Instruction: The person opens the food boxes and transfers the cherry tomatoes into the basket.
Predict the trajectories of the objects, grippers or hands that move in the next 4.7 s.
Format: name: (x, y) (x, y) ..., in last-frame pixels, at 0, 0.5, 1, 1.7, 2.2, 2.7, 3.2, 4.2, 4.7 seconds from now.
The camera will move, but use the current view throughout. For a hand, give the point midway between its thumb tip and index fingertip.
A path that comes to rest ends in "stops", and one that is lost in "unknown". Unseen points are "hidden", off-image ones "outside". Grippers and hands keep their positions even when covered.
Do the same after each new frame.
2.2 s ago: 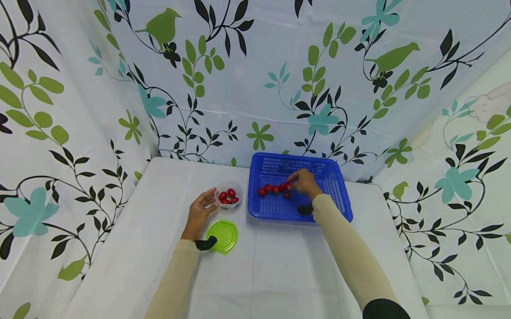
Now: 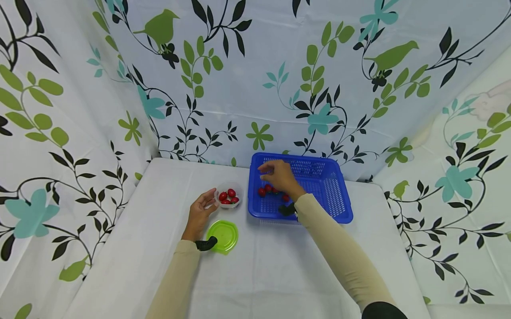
right hand: (256, 174) (245, 175) (232, 178) (222, 186) (218, 190) (218, 193) stops

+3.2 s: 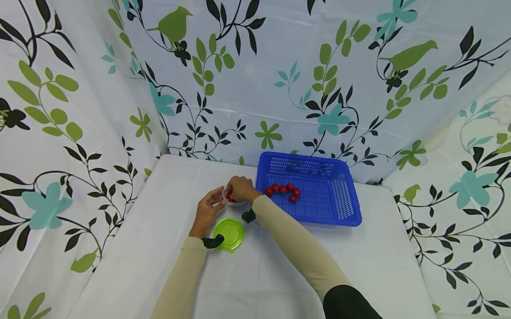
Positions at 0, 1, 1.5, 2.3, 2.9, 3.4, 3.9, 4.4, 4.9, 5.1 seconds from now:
red cherry tomato: (228, 196) (227, 192) (228, 191) (230, 189) (232, 188) (235, 188) (236, 186) (237, 186) (240, 183) (244, 180)
right hand: (225, 194) (222, 194) (222, 192) (224, 190) (227, 189) (229, 188) (231, 187) (232, 186) (234, 184) (238, 181)

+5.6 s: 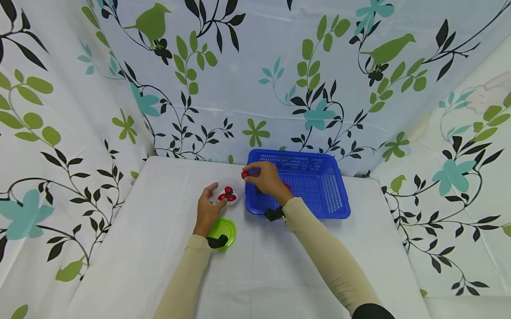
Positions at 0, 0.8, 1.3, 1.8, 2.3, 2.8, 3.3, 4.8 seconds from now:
red cherry tomato: (245, 175) (268, 176) (280, 178) (288, 179) (291, 181) (291, 183) (291, 184) (294, 186)
right hand: (240, 174) (264, 176) (276, 178) (284, 179) (287, 182) stops

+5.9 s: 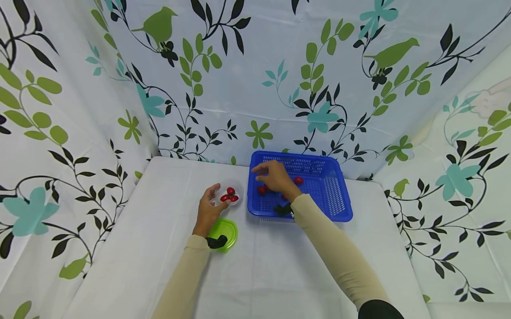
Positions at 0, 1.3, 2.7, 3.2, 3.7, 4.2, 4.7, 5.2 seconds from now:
red cherry tomato: (224, 198) (224, 198) (220, 196) (219, 192) (230, 184) (239, 179) (251, 176) (264, 176)
right hand: (251, 175) (222, 187) (217, 197) (215, 194) (225, 184) (234, 180) (246, 177) (259, 176)

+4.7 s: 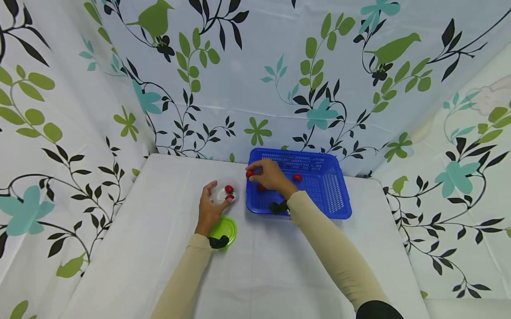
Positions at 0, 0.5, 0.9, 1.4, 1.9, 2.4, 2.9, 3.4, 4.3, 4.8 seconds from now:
red cherry tomato: (250, 174) (263, 173) (276, 174) (285, 175) (293, 177) (296, 179) (297, 180) (296, 182) (295, 186) (295, 187)
right hand: (245, 174) (258, 174) (270, 175) (280, 176) (288, 178) (291, 180) stops

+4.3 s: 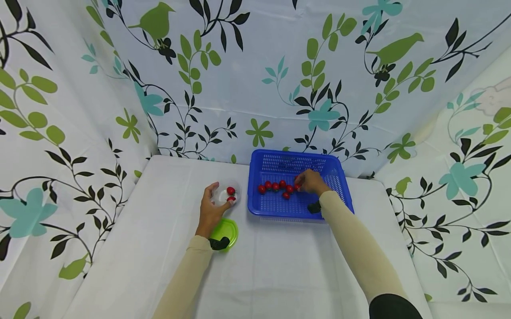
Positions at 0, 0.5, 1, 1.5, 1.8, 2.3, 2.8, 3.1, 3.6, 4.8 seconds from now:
right hand: (293, 187) (293, 183) (274, 172) (250, 172) (237, 178) (227, 186) (222, 189) (221, 190) (221, 195) (216, 197)

